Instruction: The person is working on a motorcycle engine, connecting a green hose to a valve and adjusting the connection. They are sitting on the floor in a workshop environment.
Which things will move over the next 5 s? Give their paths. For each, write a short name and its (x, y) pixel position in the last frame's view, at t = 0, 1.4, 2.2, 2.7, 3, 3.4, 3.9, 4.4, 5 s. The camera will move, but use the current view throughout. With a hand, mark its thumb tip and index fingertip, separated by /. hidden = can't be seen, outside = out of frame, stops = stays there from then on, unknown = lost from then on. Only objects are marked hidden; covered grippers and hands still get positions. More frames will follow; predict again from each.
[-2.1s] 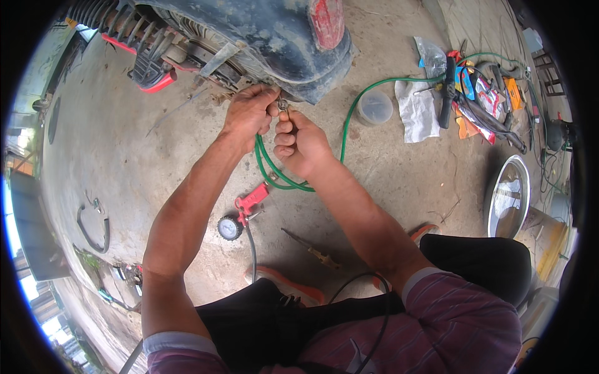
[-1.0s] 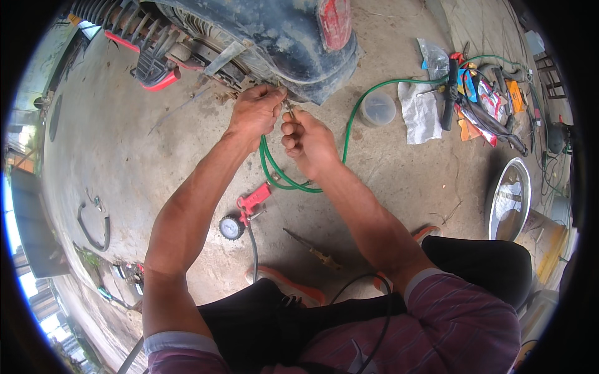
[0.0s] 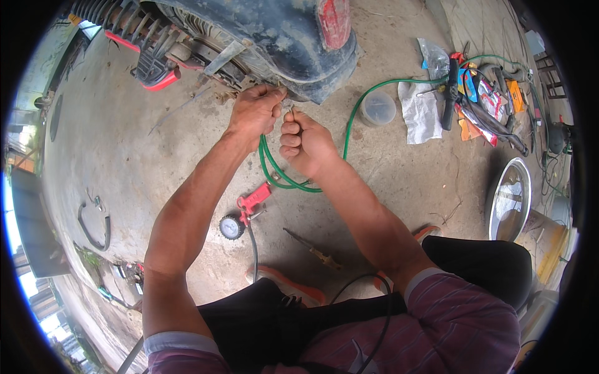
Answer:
green hose: (311, 191) (306, 199) (295, 204) (293, 207) (293, 207) (294, 204) (305, 221) (293, 210) (288, 197)
red air inflator gun with pressure gauge: (248, 204) (248, 204) (248, 204) (248, 204) (248, 204) (248, 204) (248, 204) (249, 196) (218, 173)
small metal wrench: (291, 110) (294, 110) (309, 131) hidden hidden hidden hidden hidden hidden
left hand: (283, 90)/(282, 99) (274, 122)/(273, 127) (278, 174)/(270, 165) (273, 195)/(263, 184) (263, 160)/(257, 164) (232, 122)/(242, 128) (266, 171)/(261, 171) (258, 191)/(256, 181) (238, 166)/(246, 158)
right hand: (295, 111)/(287, 119) (299, 106)/(291, 118) (309, 136)/(316, 138) (312, 180)/(321, 172) (314, 188)/(324, 179) (295, 198)/(314, 204) (284, 153)/(279, 165) (279, 162)/(279, 168) (282, 156)/(284, 162)

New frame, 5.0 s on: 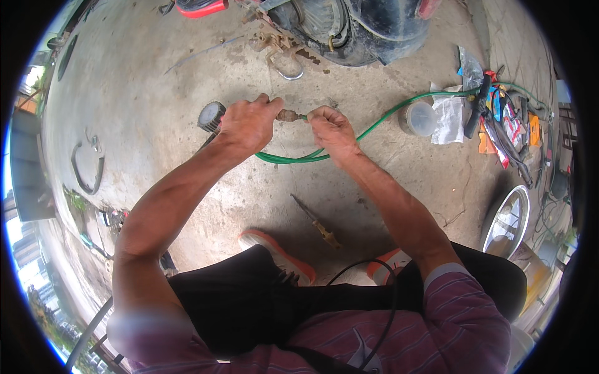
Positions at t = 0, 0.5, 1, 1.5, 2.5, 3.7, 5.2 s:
green hose: (307, 160) (309, 161) (306, 162) (308, 159) (308, 164) (308, 163) (314, 172)
red air inflator gun with pressure gauge: (241, 118) (243, 120) (241, 129) (239, 125) (245, 133) stops
left hand: (261, 117)/(271, 110) (266, 117)/(271, 112) (282, 128)/(271, 123) (278, 119)/(269, 115) (278, 131)/(276, 127) (278, 134)/(282, 127) (282, 127)/(282, 126)
right hand: (310, 117)/(311, 123) (309, 119)/(309, 126) (307, 122)/(311, 127) (318, 118)/(308, 122) (307, 131)/(314, 136) (301, 133)/(311, 135) (308, 119)/(314, 140)

